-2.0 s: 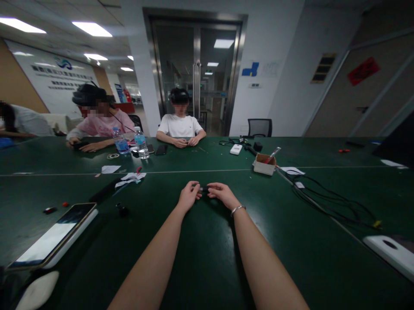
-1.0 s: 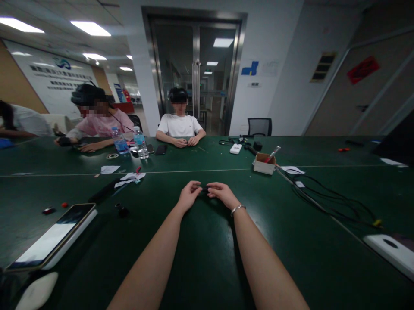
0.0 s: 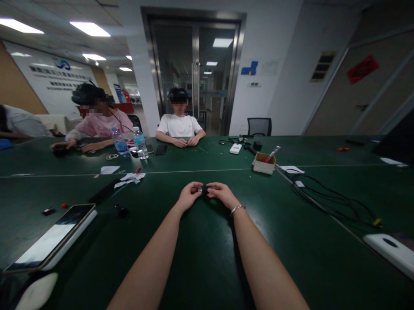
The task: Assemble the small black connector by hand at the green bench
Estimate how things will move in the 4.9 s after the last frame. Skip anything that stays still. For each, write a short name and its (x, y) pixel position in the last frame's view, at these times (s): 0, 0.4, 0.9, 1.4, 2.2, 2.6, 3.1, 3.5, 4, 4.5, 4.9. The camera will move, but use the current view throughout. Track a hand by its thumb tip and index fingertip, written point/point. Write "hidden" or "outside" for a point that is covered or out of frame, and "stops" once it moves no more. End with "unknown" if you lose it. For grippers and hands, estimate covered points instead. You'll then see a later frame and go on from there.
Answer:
left hand: (202, 192)/(203, 185) (201, 187)/(203, 188) (198, 189)/(202, 186) (199, 189)/(202, 186) (200, 189)/(201, 185) (200, 188)/(202, 186) (199, 186)/(202, 187) (196, 185)/(200, 187) (193, 184)/(195, 185) (194, 185)/(194, 185) (193, 183)/(193, 189)
right hand: (207, 190)/(207, 185) (208, 190)/(206, 186) (207, 190)/(206, 186) (207, 191)/(206, 186) (207, 190)/(207, 186) (208, 190)/(207, 186) (208, 190)/(207, 186) (204, 191)/(204, 186) (199, 190)/(200, 186) (200, 187)/(200, 182) (200, 186)/(199, 183)

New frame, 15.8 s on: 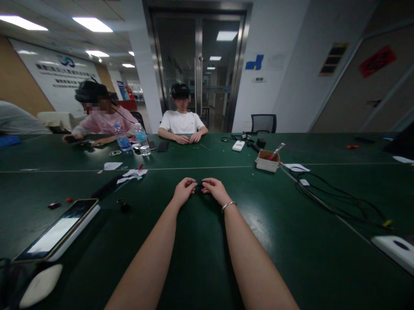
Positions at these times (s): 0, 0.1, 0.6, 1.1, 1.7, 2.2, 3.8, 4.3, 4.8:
small black connector: (200, 185) (199, 185) (199, 185) (199, 185) (201, 187) (214, 184) (272, 185) (271, 190) hidden
left hand: (196, 183)/(196, 182) (195, 182)/(195, 181) (195, 183)/(195, 182) (195, 182)/(195, 183) (197, 183)/(197, 183) (194, 180)/(194, 180) (140, 194)/(137, 191) (144, 194)/(148, 189) (198, 185)/(200, 184)
right hand: (202, 183)/(202, 181) (202, 183)/(202, 181) (202, 184)/(202, 181) (203, 185)/(203, 181) (199, 192)/(198, 187) (211, 188)/(214, 185) (272, 181)/(274, 182) (271, 185)/(274, 184) (272, 186)/(274, 186)

